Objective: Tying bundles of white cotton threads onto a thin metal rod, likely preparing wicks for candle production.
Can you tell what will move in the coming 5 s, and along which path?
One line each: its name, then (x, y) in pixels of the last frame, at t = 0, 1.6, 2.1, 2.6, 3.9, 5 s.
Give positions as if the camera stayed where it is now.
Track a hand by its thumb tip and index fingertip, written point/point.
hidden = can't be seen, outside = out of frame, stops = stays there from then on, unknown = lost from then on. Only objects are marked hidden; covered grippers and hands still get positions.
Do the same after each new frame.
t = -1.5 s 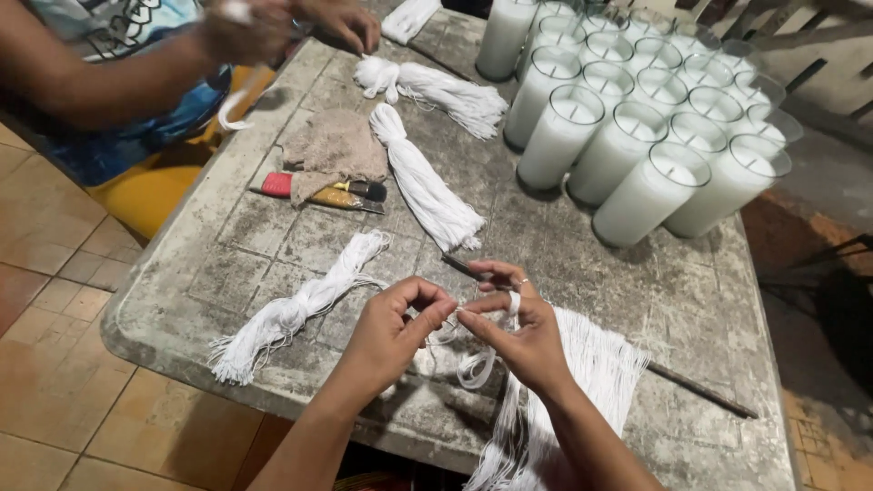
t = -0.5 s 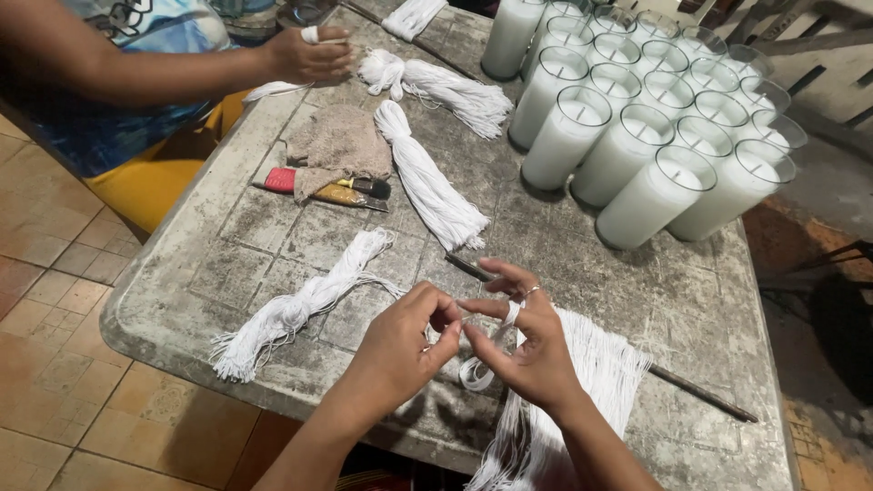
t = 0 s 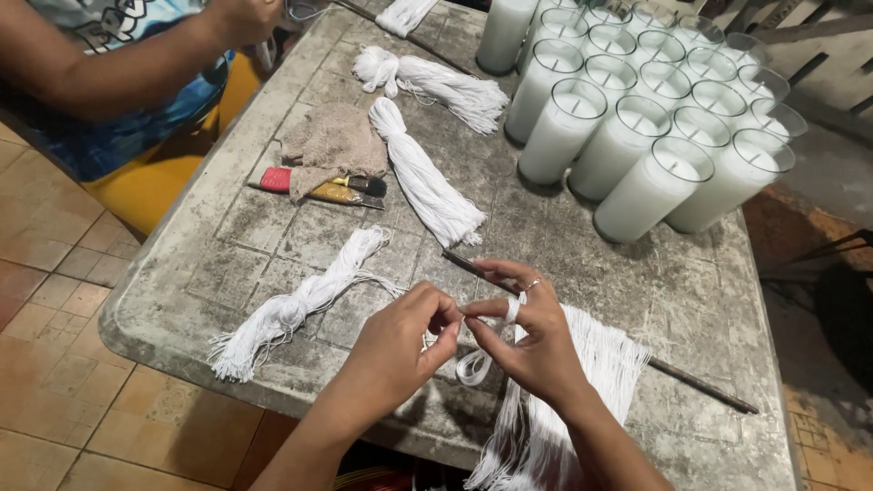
thin bunch of white threads: (480, 360) (480, 317) hidden hidden (466, 339) (701, 341)
left hand: (457, 330)/(455, 328) (490, 331)/(442, 271) (382, 278)/(382, 268) (362, 276)/(360, 258) (384, 285)/(384, 275) (368, 281)/(379, 260)
right hand: (467, 322)/(464, 319) (518, 288)/(482, 260) unknown

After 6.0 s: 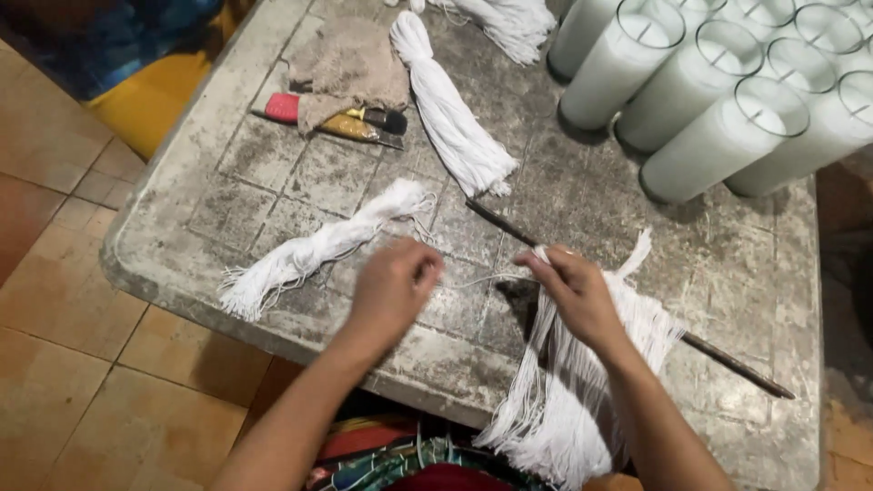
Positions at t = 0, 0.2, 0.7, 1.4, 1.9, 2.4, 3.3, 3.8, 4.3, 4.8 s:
thin bunch of white threads: (628, 265) (607, 271) (577, 277) (578, 279) (594, 232) (564, 248) (565, 238) (619, 229) (528, 277) (563, 269)
single white thread: (477, 281) (474, 281) (459, 270) (461, 277) (499, 266) (483, 253) (516, 269) (483, 279) (486, 278) (499, 283)
left hand: (432, 275)/(433, 266) (450, 304)/(441, 293) (434, 284)/(427, 287) (444, 277)/(441, 270) (481, 248)/(475, 253) (454, 216)/(462, 211) (501, 270)/(510, 267) (400, 259)/(408, 268) (493, 261)/(496, 272) (484, 308)/(485, 315)
right hand: (534, 261)/(524, 263) (525, 254)/(498, 266) (476, 299)/(495, 295) (476, 298)/(487, 293) (570, 241)/(536, 218) (524, 256)/(511, 260) (532, 258)/(538, 273) (583, 238)/(580, 250) (500, 290)/(489, 289) (524, 259)/(517, 252)

